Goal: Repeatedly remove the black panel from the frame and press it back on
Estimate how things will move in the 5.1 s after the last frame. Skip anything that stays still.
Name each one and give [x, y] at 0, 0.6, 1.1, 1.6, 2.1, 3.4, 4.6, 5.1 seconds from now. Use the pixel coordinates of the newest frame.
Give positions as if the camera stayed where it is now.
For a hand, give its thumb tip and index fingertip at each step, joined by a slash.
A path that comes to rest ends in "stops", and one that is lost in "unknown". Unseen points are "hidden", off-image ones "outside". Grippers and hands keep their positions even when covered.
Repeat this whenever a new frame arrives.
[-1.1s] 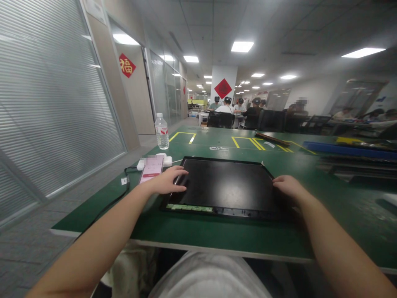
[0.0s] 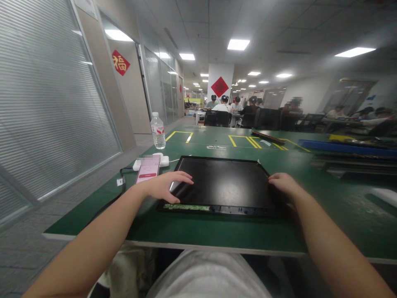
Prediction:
left hand: [179, 203]/[194, 185] [181, 181]/[185, 174] [171, 181]/[184, 176] [171, 181]/[185, 180] [172, 181]/[185, 172] [183, 191]/[189, 180] [174, 179]/[182, 174] [178, 170]/[180, 161]

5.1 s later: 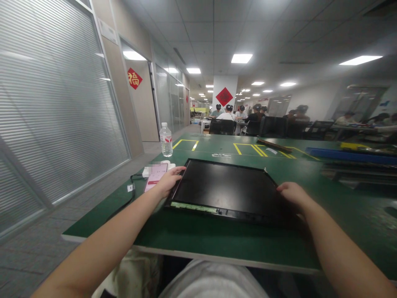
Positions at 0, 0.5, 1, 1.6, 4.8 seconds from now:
left hand: [185, 177]/[186, 168] [191, 180]/[188, 173] [189, 182]/[190, 173] [189, 181]/[189, 173] [192, 192]/[194, 187]

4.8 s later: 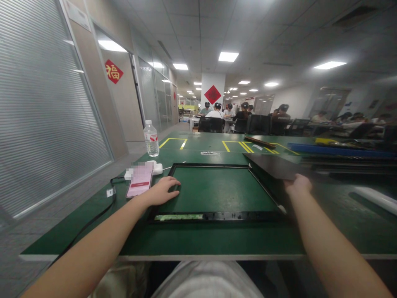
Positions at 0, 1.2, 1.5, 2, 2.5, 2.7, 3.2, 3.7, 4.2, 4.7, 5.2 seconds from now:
thin black panel: hidden [272, 165] [270, 164] [257, 159] [231, 165] [223, 166] [208, 170] [208, 172] [210, 174] stops
left hand: [180, 192]/[182, 187] [180, 193]/[182, 187] [180, 192]/[182, 186] [179, 176]/[177, 169] [169, 162]/[177, 165] [170, 168]/[175, 162] [164, 166]/[169, 159] [168, 168]/[172, 162] [170, 170]/[174, 164] [173, 173]/[175, 168] [173, 174]/[175, 169]

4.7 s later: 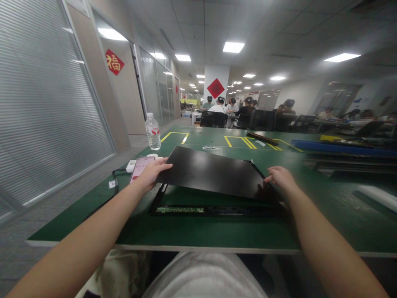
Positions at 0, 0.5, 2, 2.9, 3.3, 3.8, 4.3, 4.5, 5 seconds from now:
left hand: [174, 166]/[176, 161] [175, 167]/[176, 163] [175, 168]/[175, 164] [175, 167]/[177, 161] [177, 170]/[175, 164] [178, 172]/[176, 168] [177, 174]/[177, 171] stops
right hand: [269, 173]/[266, 170] [268, 173]/[266, 170] [267, 176]/[263, 173] [266, 172]/[265, 173] [265, 174]/[264, 175] stops

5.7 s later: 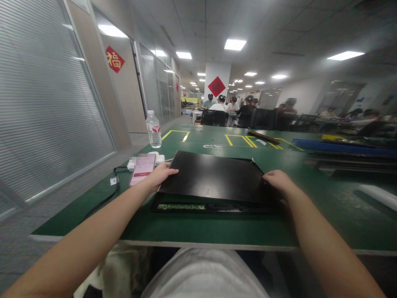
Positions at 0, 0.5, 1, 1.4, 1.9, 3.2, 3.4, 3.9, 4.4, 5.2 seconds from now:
left hand: [182, 172]/[179, 168] [183, 173]/[179, 166] [180, 174]/[179, 170] [181, 173]/[178, 167] [182, 173]/[180, 167] [181, 173]/[179, 166] [181, 176]/[178, 171] [179, 178]/[176, 175] [179, 178]/[175, 174] [176, 203]/[188, 181]

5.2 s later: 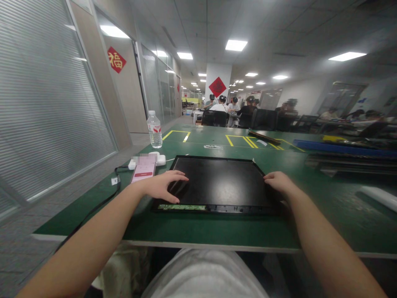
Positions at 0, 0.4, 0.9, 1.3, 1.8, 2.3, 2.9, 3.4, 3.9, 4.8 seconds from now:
left hand: [177, 203]/[189, 182] [173, 204]/[188, 180] [173, 202]/[191, 182] [179, 181]/[183, 175] [167, 178]/[177, 169] [167, 180]/[178, 173] [167, 182]/[180, 177] [167, 180]/[179, 175] [168, 179]/[178, 170] [175, 169]/[174, 162]

